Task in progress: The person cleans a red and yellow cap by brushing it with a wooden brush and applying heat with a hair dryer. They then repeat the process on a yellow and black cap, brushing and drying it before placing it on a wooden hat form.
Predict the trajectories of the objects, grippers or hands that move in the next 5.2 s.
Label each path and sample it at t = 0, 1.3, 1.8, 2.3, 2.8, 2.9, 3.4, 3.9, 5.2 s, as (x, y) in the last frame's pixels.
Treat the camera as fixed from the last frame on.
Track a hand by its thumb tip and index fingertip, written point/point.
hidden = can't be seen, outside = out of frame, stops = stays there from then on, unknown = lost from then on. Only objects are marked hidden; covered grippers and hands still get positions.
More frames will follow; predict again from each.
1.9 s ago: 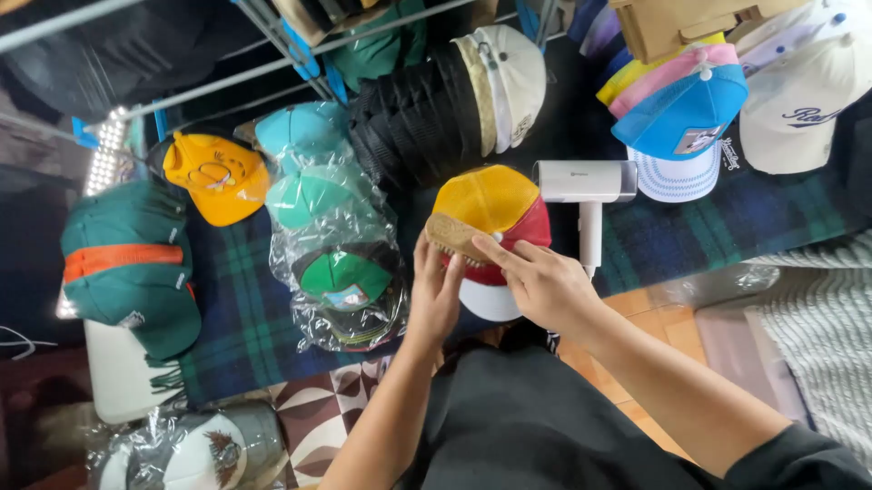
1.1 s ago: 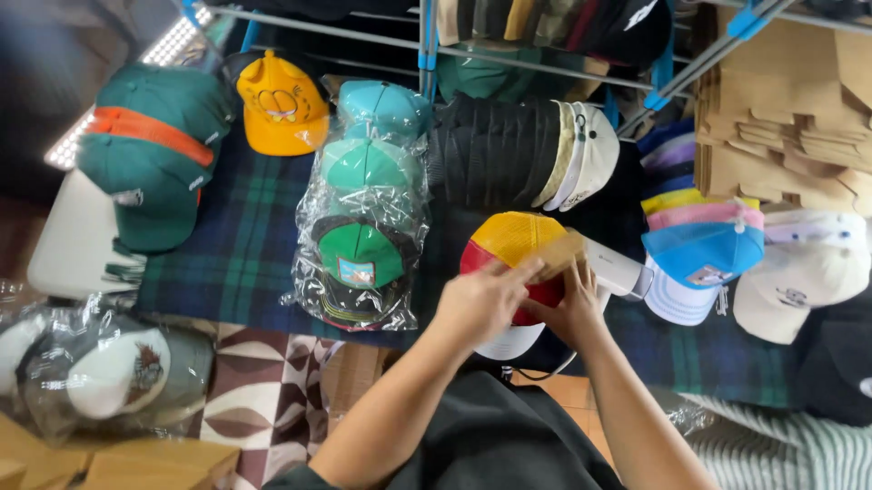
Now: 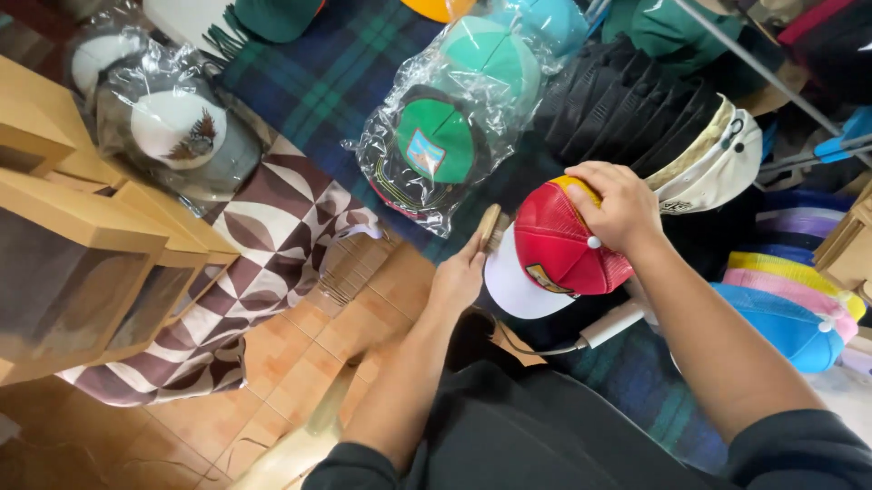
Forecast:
wooden brush: (485, 233) (503, 263) (515, 308) (554, 320) (547, 312) (461, 324) (502, 251) (519, 270) (557, 317)
left hand: (481, 254)/(480, 232) (521, 285)/(502, 258) (529, 337)/(509, 308) (560, 349)/(554, 326) (530, 346)/(557, 324) (480, 348)/(477, 319) (512, 271)/(493, 248) (551, 292)/(514, 262) (579, 352)/(557, 320)
right hand: (571, 188)/(569, 173) (573, 178)/(567, 166) (570, 178)/(565, 164) (575, 176)/(568, 162) (576, 178)/(569, 166) (577, 181)/(571, 169) (577, 183)/(571, 169) (574, 180)/(569, 166) (588, 174)/(570, 166)

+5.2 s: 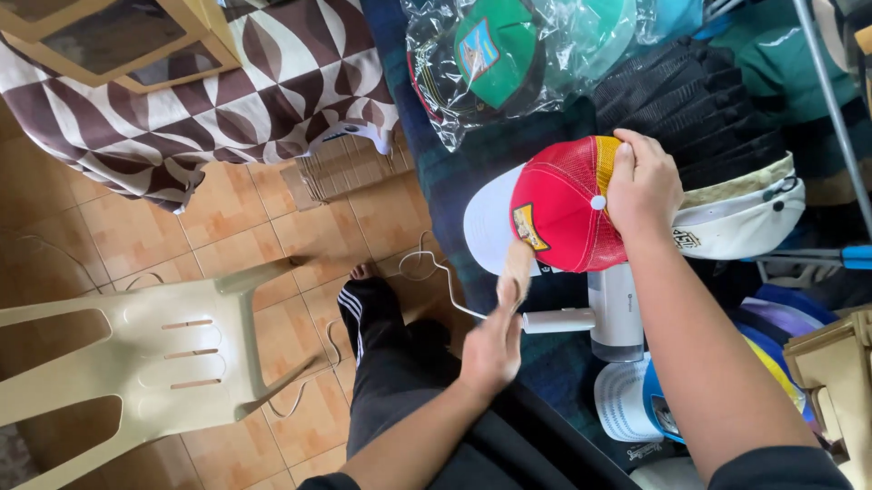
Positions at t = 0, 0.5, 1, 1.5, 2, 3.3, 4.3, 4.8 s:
red and yellow cap with white brim: (563, 207) (565, 206) (564, 206) (564, 198) (573, 204) (587, 204) (579, 221) (579, 221)
wooden brush: (514, 280) (527, 289) (494, 248) (515, 142) (531, 125) (627, 288) (591, 346) (557, 395)
left hand: (516, 324)/(512, 284) (488, 296)/(524, 290) (491, 281)/(491, 242) (505, 169)/(517, 137) (500, 162)/(527, 129) (599, 267)/(602, 266) (554, 342)/(556, 324) (499, 267)/(503, 260)
right hand: (624, 151)/(611, 138) (627, 151)/(614, 138) (622, 152)/(611, 141) (630, 160)/(627, 141) (553, 294)/(603, 290) (493, 260)/(487, 277) (528, 360)/(523, 323) (538, 390)/(560, 404)

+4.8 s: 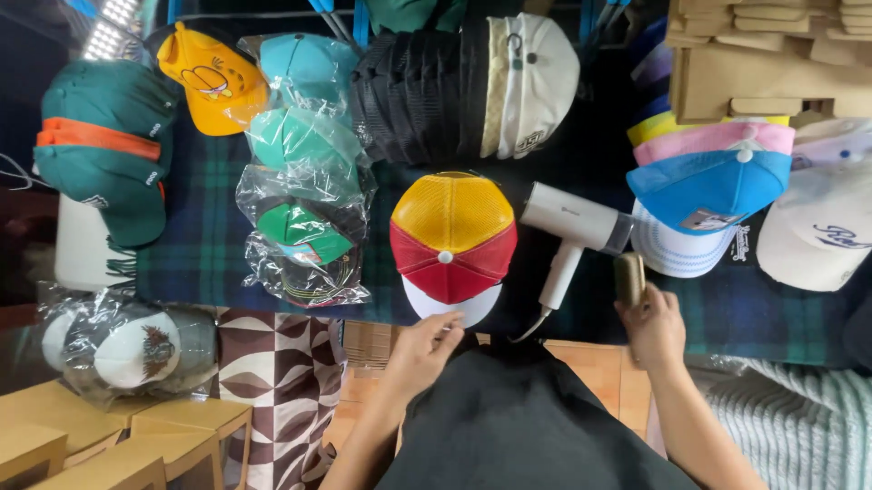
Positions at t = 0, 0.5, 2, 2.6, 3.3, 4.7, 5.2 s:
red and yellow cap with white brim: (452, 245) (450, 248) (436, 247) (453, 248) (464, 248) (466, 245) (428, 244)
white hair dryer: (574, 230) (575, 227) (484, 195) (487, 174) (466, 176) (414, 157) (496, 199)
left hand: (461, 329)/(461, 315) (400, 290)/(397, 264) (392, 302)/(401, 263) (428, 293)/(421, 277) (440, 291)/(431, 279) (432, 296)/(432, 274) (388, 256)/(389, 222)
right hand: (617, 303)/(645, 286) (545, 265)/(564, 256) (522, 271)/(541, 208) (527, 246)/(547, 171) (534, 232)/(517, 166) (483, 183)/(444, 132) (563, 250)/(553, 207)

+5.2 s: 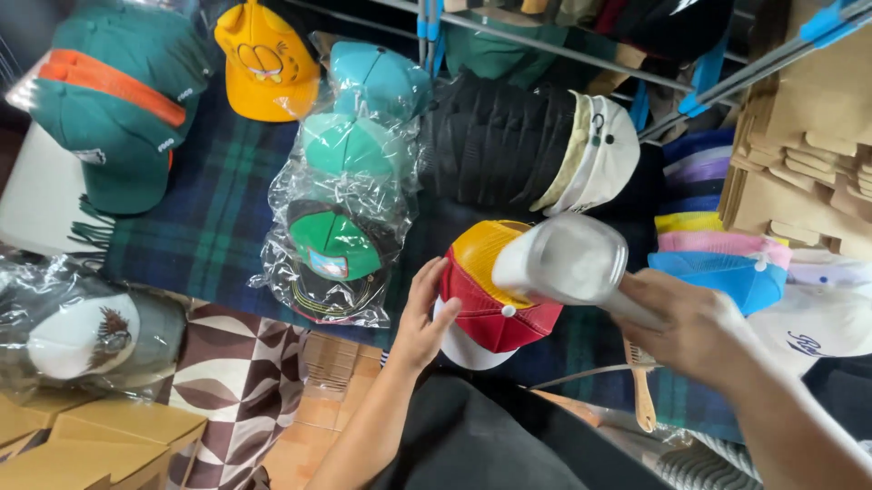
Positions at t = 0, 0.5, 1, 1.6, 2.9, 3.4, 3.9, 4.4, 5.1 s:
red and yellow cap with white brim: (493, 295) (502, 296) (510, 296) (506, 294) (522, 290) (520, 295) (503, 303) (502, 305) (505, 310)
white hair dryer: (570, 268) (578, 275) (619, 269) (630, 290) (614, 274) (611, 298) (590, 346) (556, 378) (526, 391)
left hand: (455, 300)/(447, 262) (483, 266)/(461, 240) (502, 276)/(495, 238) (501, 257)/(504, 233) (519, 264)/(504, 225) (513, 267)/(503, 228) (537, 287)/(555, 273) (538, 290)/(554, 273) (541, 286)/(562, 270)
right hand: (621, 328)/(615, 285) (634, 330)/(628, 287) (632, 331)/(665, 301) (629, 356)/(665, 324) (625, 321)/(626, 298) (612, 346)/(619, 322) (568, 383)/(584, 373) (524, 403)/(530, 391) (485, 405)/(483, 398)

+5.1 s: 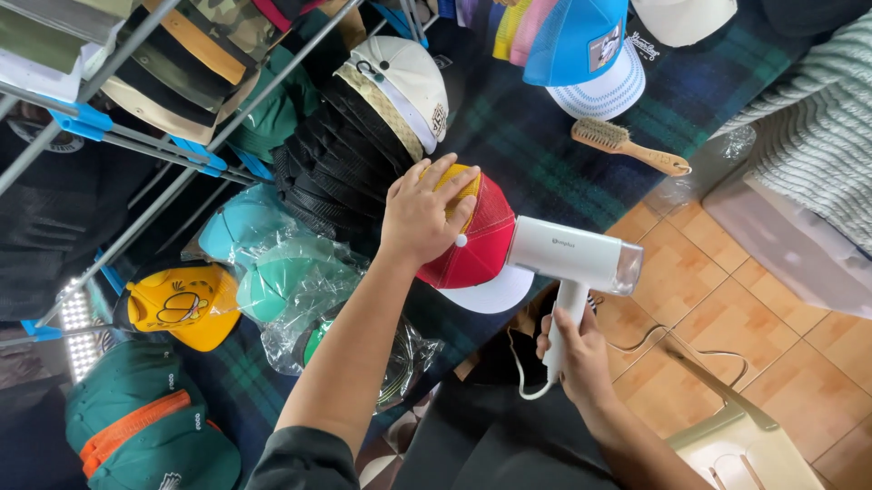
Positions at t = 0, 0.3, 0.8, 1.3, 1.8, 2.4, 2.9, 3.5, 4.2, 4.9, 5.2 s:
red and yellow cap with white brim: (477, 240) (476, 236) (475, 231) (475, 229) (472, 230) (474, 225) stops
white hair dryer: (572, 263) (544, 319) (565, 282) (576, 249) (575, 247) (565, 275) (568, 270) (549, 180) (529, 129) (508, 108) (556, 145)
left hand: (470, 197)/(474, 169) (468, 192)/(471, 166) (458, 181)/(456, 160) (439, 182)/(433, 163) (452, 187)/(455, 165) (445, 188)/(441, 163) (445, 188)/(436, 161) (457, 189)/(440, 166) (451, 185)/(443, 165) (458, 191)/(440, 164) (455, 191)/(443, 167)
right hand: (558, 307)/(557, 304) (507, 361)/(510, 356) (523, 329)/(530, 320) (549, 301)/(556, 291) (544, 299)/(554, 289) (537, 326)/(543, 314) (546, 325)/(554, 322) (551, 258)/(576, 220) (531, 208)/(558, 159) (541, 144)/(542, 128) (590, 190)/(581, 172)

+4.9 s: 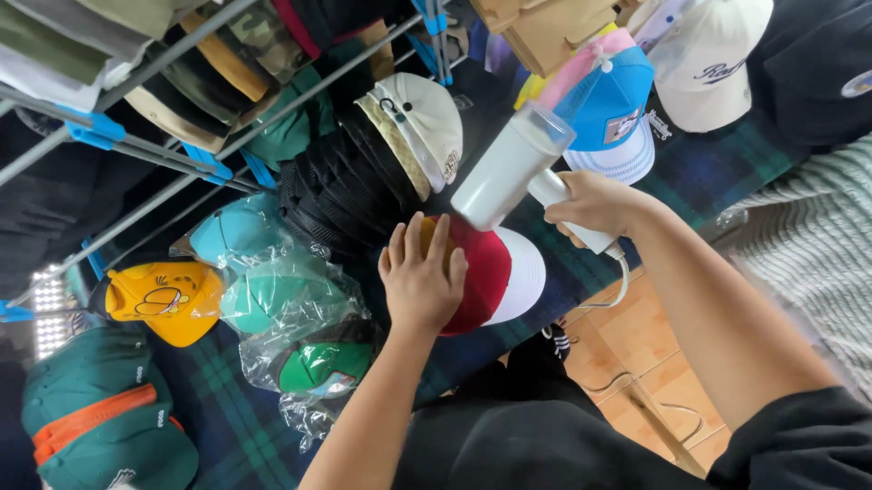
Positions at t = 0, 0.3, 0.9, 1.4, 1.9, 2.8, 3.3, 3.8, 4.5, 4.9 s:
red and yellow cap with white brim: (470, 275) (472, 272) (471, 270) (474, 270) (466, 273) (460, 275) (459, 277) (457, 286) stops
wooden brush: (629, 221) (629, 221) (629, 221) (629, 221) (629, 221) (629, 221) (629, 221) (619, 211) (549, 265) (537, 261)
white hair dryer: (518, 170) (562, 204) (519, 171) (544, 189) (566, 304) (619, 276) (519, 190) stops
left hand: (457, 250)/(444, 218) (455, 249)/(446, 221) (457, 250)/(447, 218) (460, 249)/(448, 218) (458, 251)/(444, 218) (492, 366)/(500, 357) (496, 322)/(494, 314) (439, 340)/(447, 338) (453, 335)/(414, 319) (451, 334)/(414, 320)
right hand: (544, 218)/(547, 196) (582, 264)/(576, 241) (538, 218)/(540, 206) (561, 242)/(565, 233) (552, 355)/(575, 352) (605, 321)/(612, 310) (533, 226)/(532, 220) (622, 224)/(620, 209) (584, 287)/(564, 263) (569, 272)/(552, 252)

